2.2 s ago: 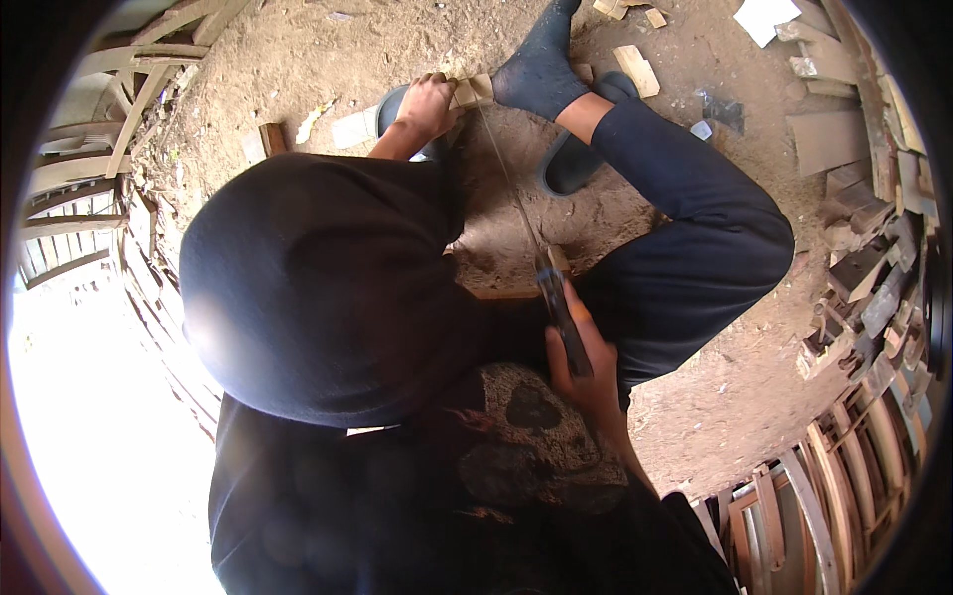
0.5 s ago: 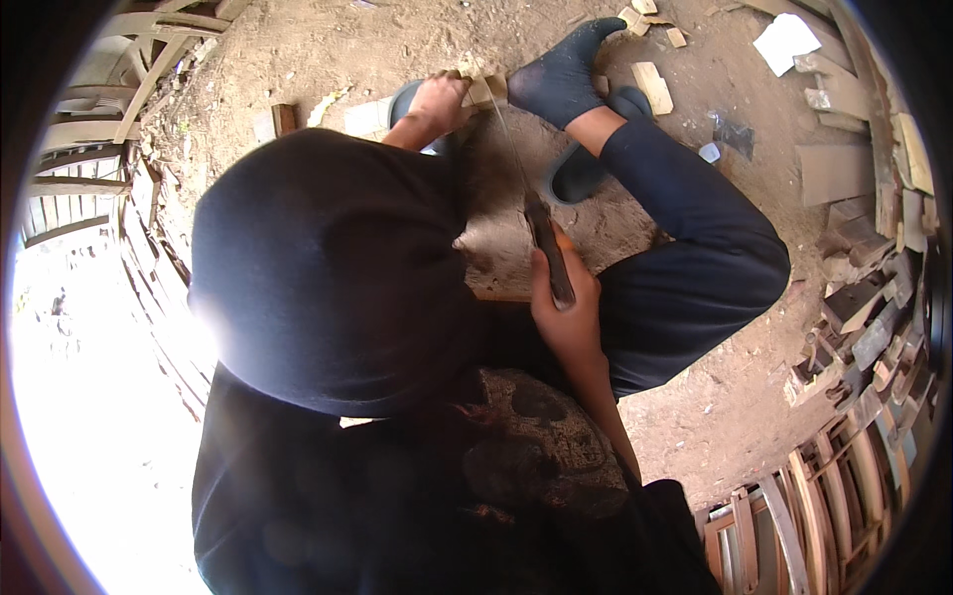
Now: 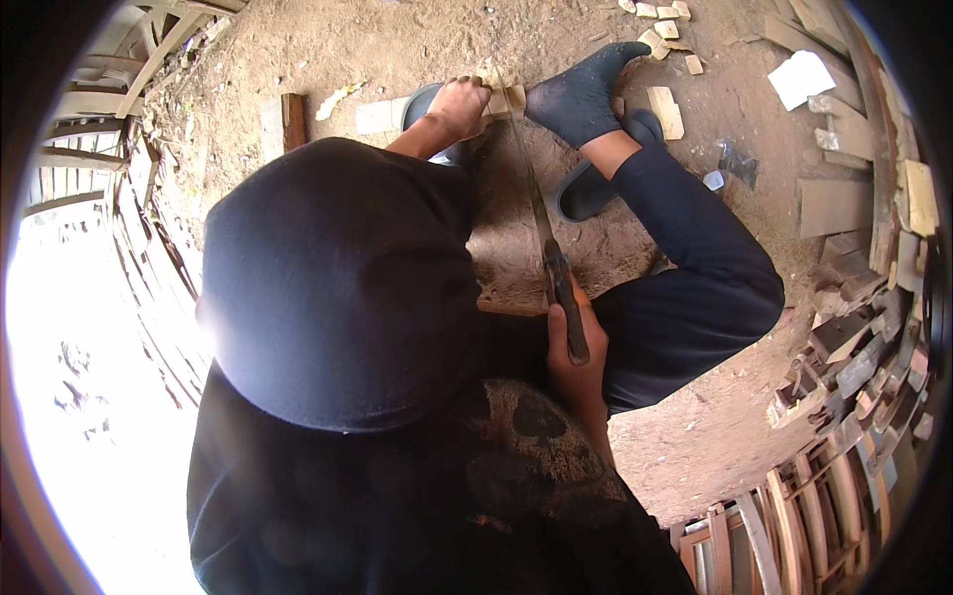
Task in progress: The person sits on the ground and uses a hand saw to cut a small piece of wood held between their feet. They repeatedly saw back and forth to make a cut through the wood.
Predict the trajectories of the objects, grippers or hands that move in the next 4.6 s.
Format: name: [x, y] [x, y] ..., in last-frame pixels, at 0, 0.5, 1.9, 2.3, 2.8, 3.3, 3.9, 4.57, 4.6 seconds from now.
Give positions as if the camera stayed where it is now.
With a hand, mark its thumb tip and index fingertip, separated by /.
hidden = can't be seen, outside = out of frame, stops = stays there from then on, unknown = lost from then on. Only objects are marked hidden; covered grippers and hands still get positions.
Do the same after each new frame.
hand saw with dark handle: [549, 241] [549, 198] [537, 191] [534, 183] [539, 214] [537, 202] [525, 165] [555, 290] [556, 293]
right hand: [553, 293]/[563, 261] [564, 266]/[570, 240] [540, 258]/[552, 227] [541, 250]/[553, 221] [536, 270]/[552, 236] [532, 255]/[546, 223] [531, 217]/[542, 192] [561, 363]/[581, 324] [562, 364]/[582, 325]

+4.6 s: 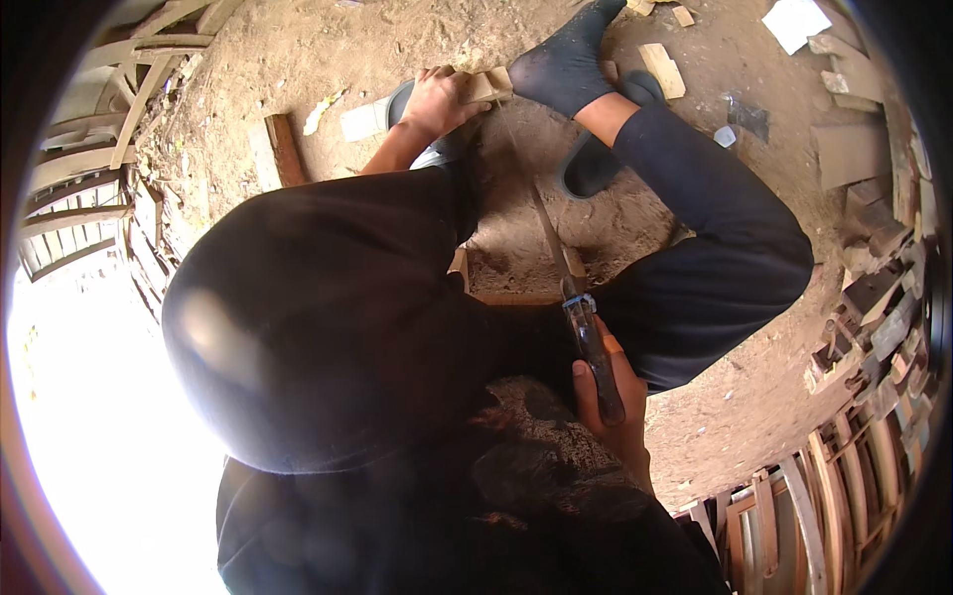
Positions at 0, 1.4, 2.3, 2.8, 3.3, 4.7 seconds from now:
hand saw with dark handle: [566, 275] [574, 283] [543, 227] [563, 274] [547, 203] [561, 245]
right hand: [579, 350]/[596, 306] [581, 361]/[604, 318] [564, 316]/[575, 277] [566, 334]/[588, 288] [557, 285]/[576, 238] [568, 322]/[585, 279]

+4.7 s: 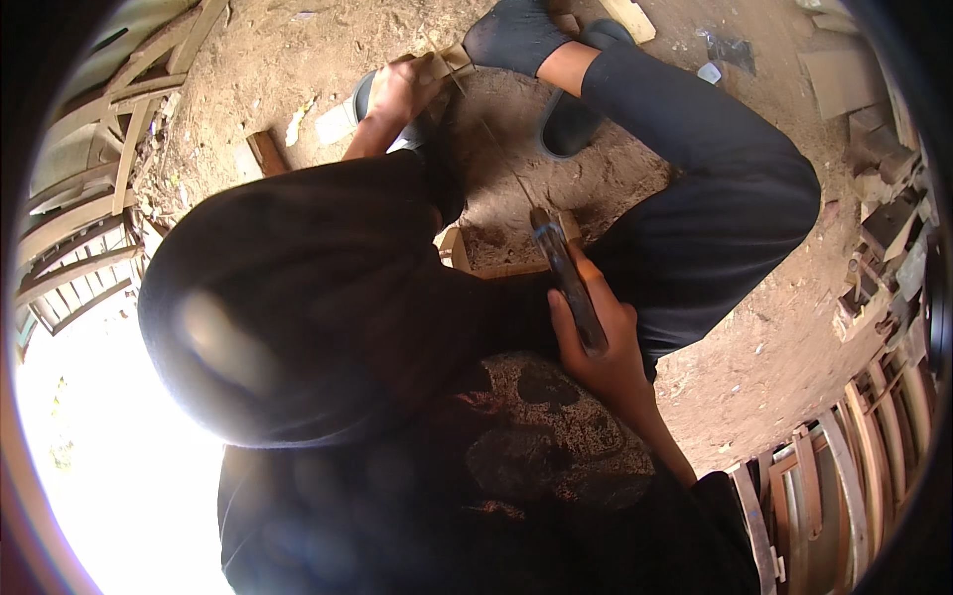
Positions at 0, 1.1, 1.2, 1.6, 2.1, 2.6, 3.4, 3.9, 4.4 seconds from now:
hand saw with dark handle: [535, 211] [547, 229] [523, 183] [535, 214] [545, 211] [521, 182] [536, 211] [541, 223] [521, 180]
right hand: [555, 292]/[567, 244] [585, 315]/[593, 258] [569, 292]/[577, 237] [562, 293]/[574, 231] [567, 297]/[577, 240] [552, 277]/[563, 223] [562, 285]/[574, 227] [565, 297]/[577, 241] [553, 279]/[564, 220]

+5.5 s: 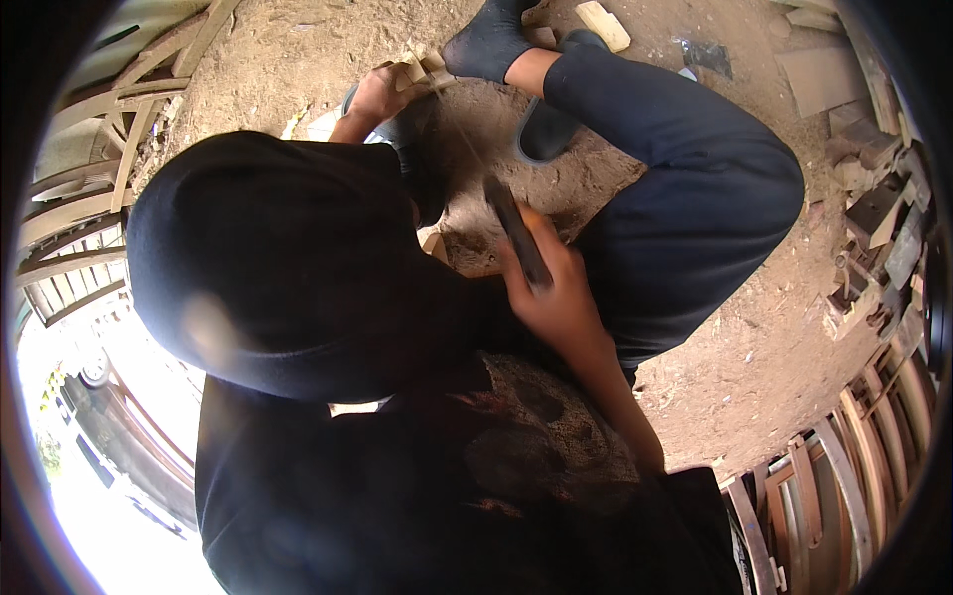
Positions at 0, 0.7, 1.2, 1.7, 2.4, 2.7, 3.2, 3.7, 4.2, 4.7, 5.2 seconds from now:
hand saw with dark handle: [488, 178] [518, 179] [515, 224] [537, 222] [538, 228] [527, 223] [532, 218] [521, 224] [527, 221] [537, 218] [523, 197]
left hand: [427, 87]/[411, 68] [255, 140]/[276, 87] [351, 203]/[372, 163] [149, 77]/[161, 51] [427, 85]/[416, 69] [429, 80]/[420, 64] [421, 78]/[415, 63] [430, 84]/[418, 68] [438, 88]/[413, 68] stops
right hand: [520, 267]/[526, 221] [533, 256]/[541, 214] [543, 291]/[548, 240] [565, 293]/[573, 244] [561, 295]/[570, 243] [549, 285]/[558, 236] [560, 301]/[570, 241] [537, 322]/[556, 240] [547, 310]/[567, 232] [571, 303]/[579, 232] [551, 278]/[555, 205]

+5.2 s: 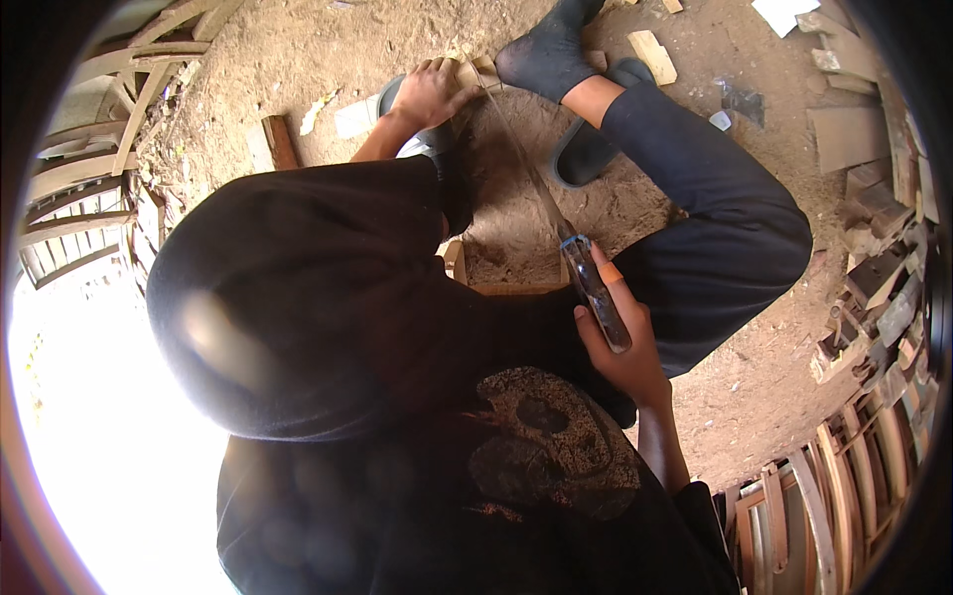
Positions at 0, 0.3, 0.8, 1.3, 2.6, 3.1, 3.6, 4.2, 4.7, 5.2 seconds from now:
hand saw with dark handle: [566, 231] [564, 217] [559, 208] [558, 200] [569, 280] [559, 250] [557, 224] [540, 204] [547, 202] [554, 226]
right hand: [582, 312]/[597, 244] [592, 298]/[600, 234] [586, 293]/[597, 225] [594, 287]/[602, 218] [581, 352]/[598, 302] [581, 341]/[598, 286] [573, 307]/[586, 257] [554, 285]/[571, 234] [566, 297]/[577, 246] [566, 295]/[581, 243]

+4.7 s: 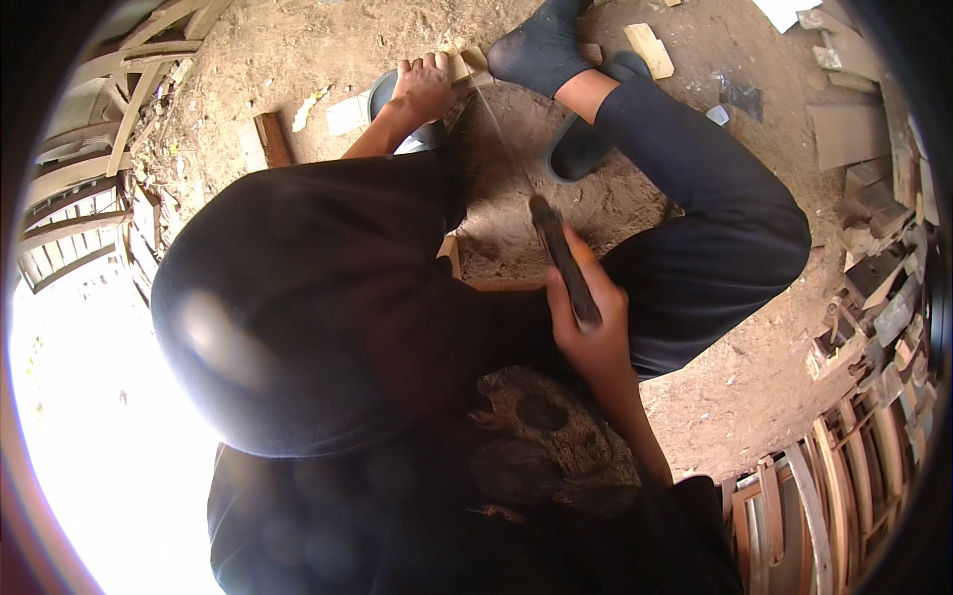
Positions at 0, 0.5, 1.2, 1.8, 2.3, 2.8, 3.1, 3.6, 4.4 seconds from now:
hand saw with dark handle: [535, 199] [542, 223] [518, 162] [493, 126] [493, 132] [498, 150] [496, 139] [493, 149] [475, 90]
left hand: [468, 89]/[434, 60] [457, 96]/[433, 62] [444, 102]/[438, 71] [441, 100]/[440, 69] [445, 100]/[435, 68] [455, 97]/[440, 66] [456, 92]/[440, 71] [456, 88]/[439, 75] [463, 95]/[440, 74]
right hand: [556, 294]/[566, 243] [556, 293]/[569, 240] [528, 213]/[533, 171] [508, 178]/[514, 143] [508, 197]/[516, 158] [509, 216]/[517, 178] [509, 213]/[522, 178] [499, 194]/[511, 157] [490, 164]/[499, 137]

